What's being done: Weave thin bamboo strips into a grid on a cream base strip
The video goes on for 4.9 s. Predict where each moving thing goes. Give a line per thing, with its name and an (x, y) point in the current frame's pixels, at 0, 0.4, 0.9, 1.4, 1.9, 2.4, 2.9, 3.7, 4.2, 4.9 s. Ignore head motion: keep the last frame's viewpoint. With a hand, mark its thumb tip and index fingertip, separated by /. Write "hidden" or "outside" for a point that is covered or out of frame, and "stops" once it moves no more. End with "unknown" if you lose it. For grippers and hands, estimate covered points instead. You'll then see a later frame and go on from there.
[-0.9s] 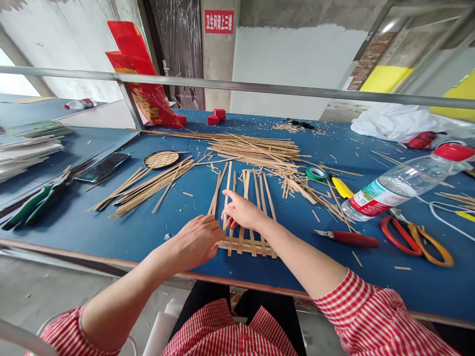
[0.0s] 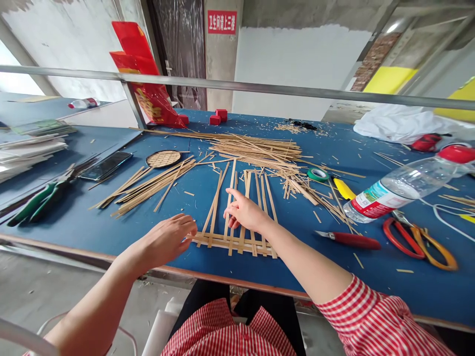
thin flat bamboo strip: (229, 200) (226, 198) (226, 196) (234, 185) (228, 202) (225, 204) (223, 204) (225, 204) (223, 208) (223, 208)
left hand: (191, 235)/(192, 239) (192, 235)/(194, 238) (198, 231)/(197, 232) (199, 230)/(197, 232) (197, 232)/(196, 235) (195, 234)/(196, 237) (196, 235)/(194, 242) (225, 248)/(223, 236) (226, 248)/(224, 238) (234, 255)/(230, 233)
right hand: (227, 208)/(225, 189) (224, 208)/(222, 188) (226, 206)/(223, 185) (227, 214)/(221, 191) (225, 214)/(220, 194) (224, 217)/(217, 198) (224, 218)/(217, 197) (225, 216)/(221, 193) (232, 212)/(230, 186) (241, 225)/(232, 205)

